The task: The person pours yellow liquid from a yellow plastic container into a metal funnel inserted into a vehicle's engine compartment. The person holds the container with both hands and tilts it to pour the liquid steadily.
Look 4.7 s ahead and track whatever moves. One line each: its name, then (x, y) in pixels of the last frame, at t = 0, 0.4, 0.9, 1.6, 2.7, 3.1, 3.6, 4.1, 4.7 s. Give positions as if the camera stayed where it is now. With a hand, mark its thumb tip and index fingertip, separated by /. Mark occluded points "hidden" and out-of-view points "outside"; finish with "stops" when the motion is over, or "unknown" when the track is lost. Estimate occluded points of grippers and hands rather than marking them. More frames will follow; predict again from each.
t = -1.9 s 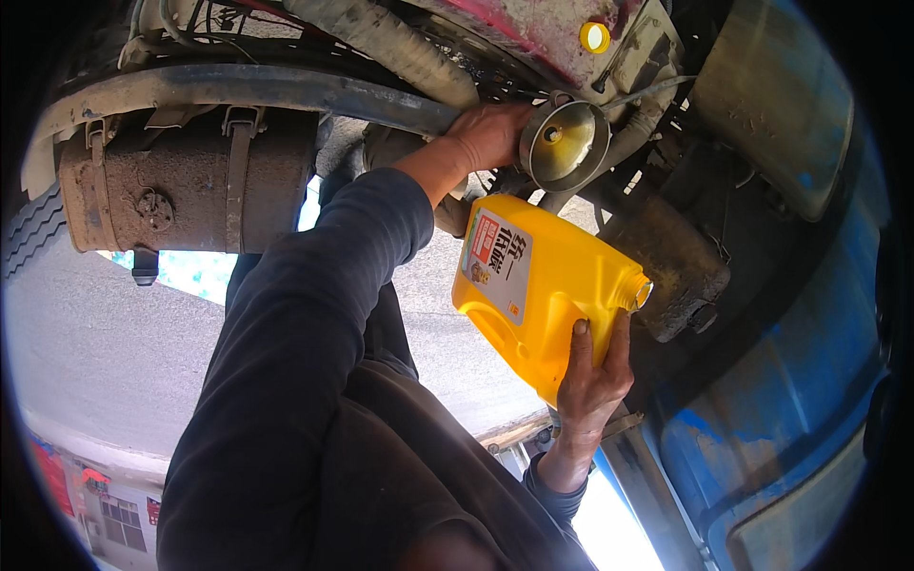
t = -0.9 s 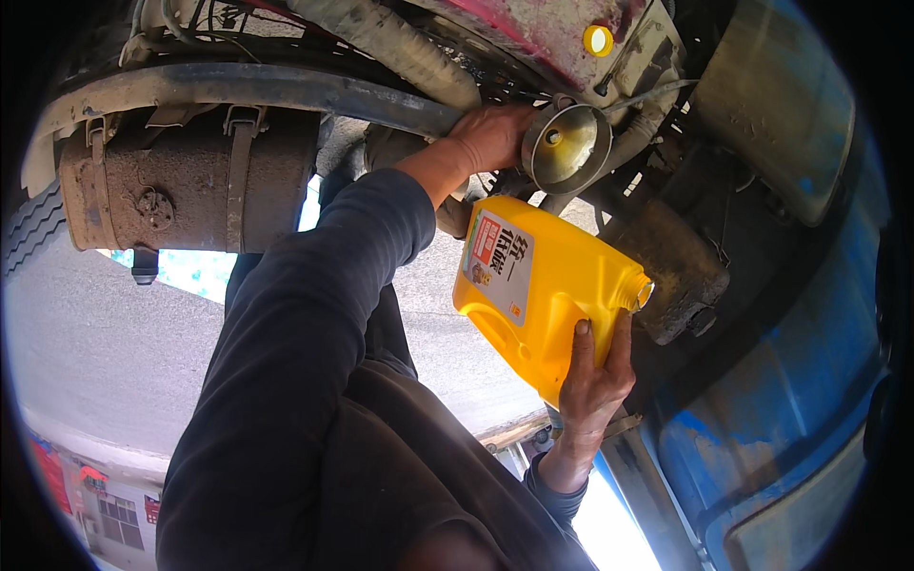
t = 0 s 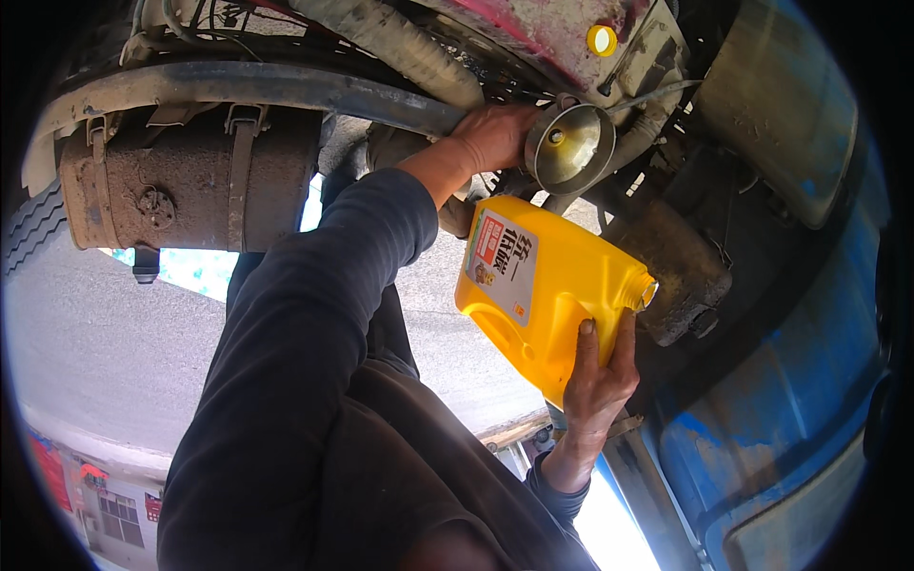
right hand: (593, 322)/(618, 303) (593, 322)/(616, 303) (594, 321)/(618, 301) (594, 320)/(619, 296) (599, 317)/(623, 292) (601, 315)/(627, 291) (601, 315)/(629, 291) (603, 312)/(629, 286) (615, 314)/(642, 287)

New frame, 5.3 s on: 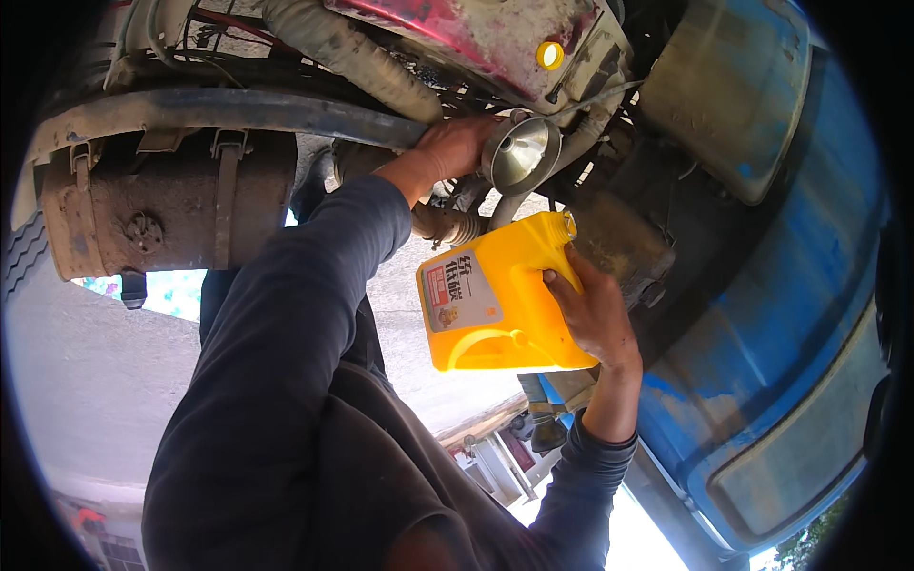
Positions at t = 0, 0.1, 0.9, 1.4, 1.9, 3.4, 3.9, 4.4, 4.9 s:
right hand: (553, 278)/(558, 251) (547, 265)/(549, 241) (549, 248)/(548, 244) (548, 240)/(544, 239) (544, 242)/(543, 242) (548, 242)/(547, 242) (550, 248)/(549, 240) (560, 284)/(572, 255) (556, 317)/(573, 292)

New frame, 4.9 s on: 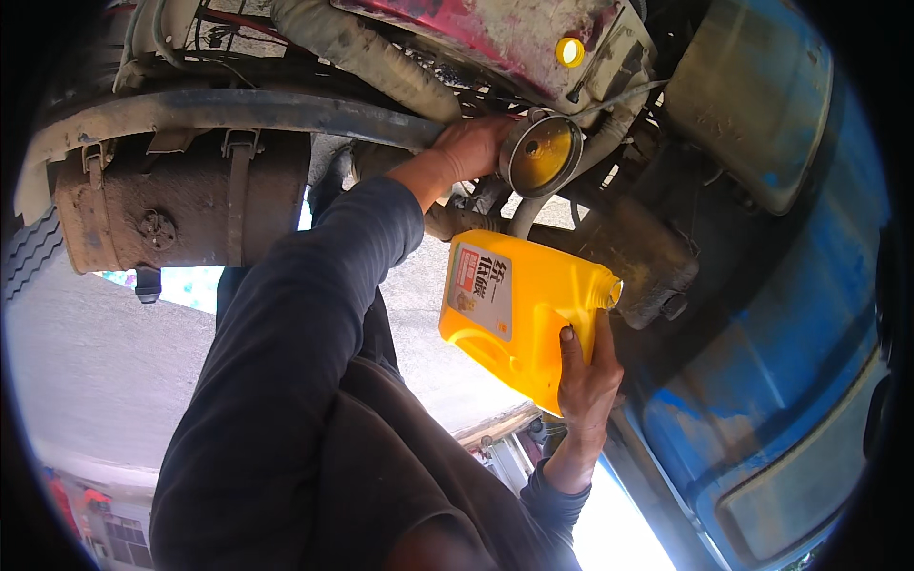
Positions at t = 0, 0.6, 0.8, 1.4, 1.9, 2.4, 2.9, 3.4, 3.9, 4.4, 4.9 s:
right hand: (571, 330)/(591, 304) (557, 342)/(584, 311) (557, 341)/(582, 315) (557, 342)/(578, 318) (567, 334)/(591, 305) (570, 334)/(590, 305) (567, 334)/(591, 307) (561, 331)/(591, 301) (568, 332)/(594, 302) stops

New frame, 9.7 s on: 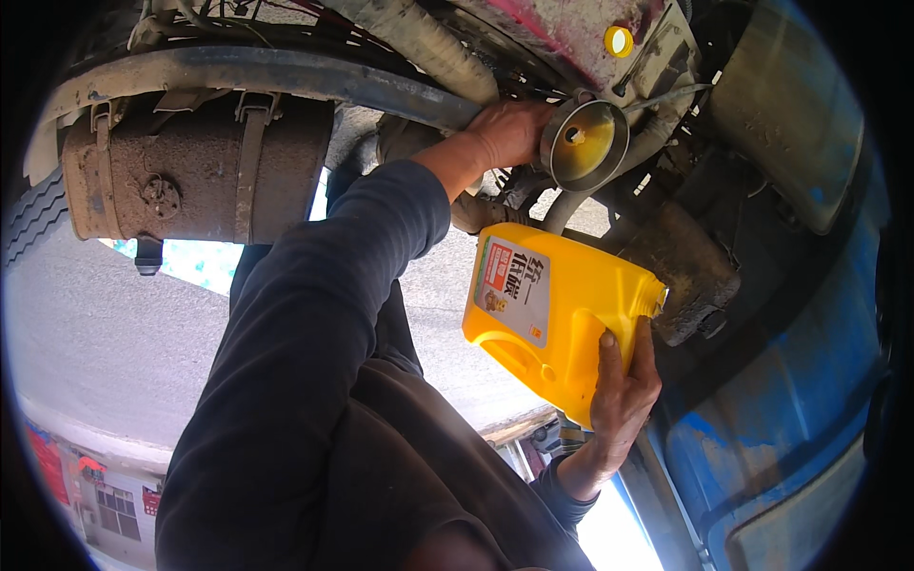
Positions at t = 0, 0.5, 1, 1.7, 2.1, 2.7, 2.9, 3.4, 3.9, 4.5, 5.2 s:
right hand: (617, 337)/(634, 308) (617, 335)/(635, 307) (617, 335)/(635, 306) (617, 336)/(635, 308) (617, 335)/(636, 306) (616, 337)/(636, 307) (618, 336)/(635, 306) (619, 335)/(633, 307) (617, 335)/(638, 306) (599, 344)/(637, 308) (598, 346)/(635, 309)

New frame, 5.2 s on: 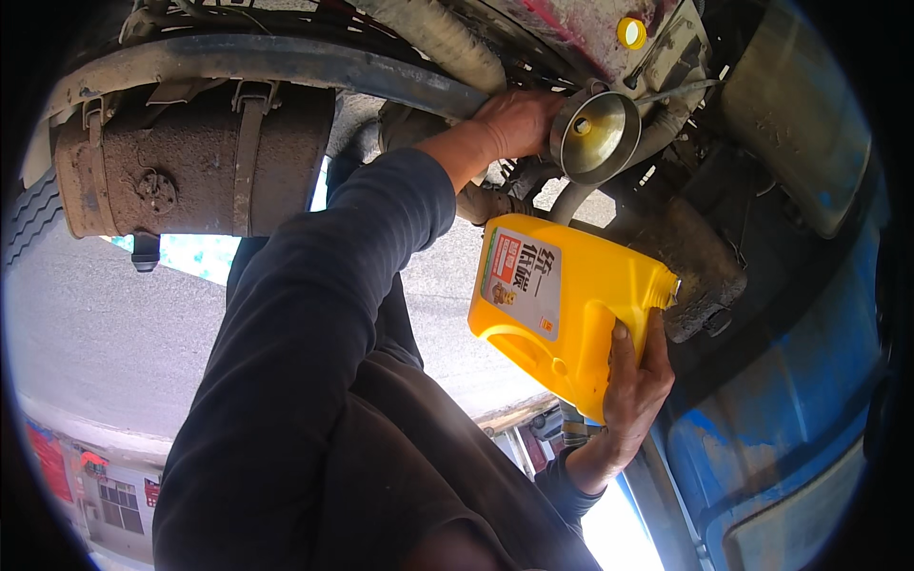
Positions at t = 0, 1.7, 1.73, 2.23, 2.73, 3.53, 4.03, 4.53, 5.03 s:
right hand: (606, 343)/(644, 306) (614, 336)/(652, 299) (615, 335)/(652, 299) (616, 336)/(650, 298) (628, 331)/(650, 298) (631, 330)/(650, 298) (627, 330)/(653, 300) (605, 342)/(638, 312) (609, 341)/(648, 304)

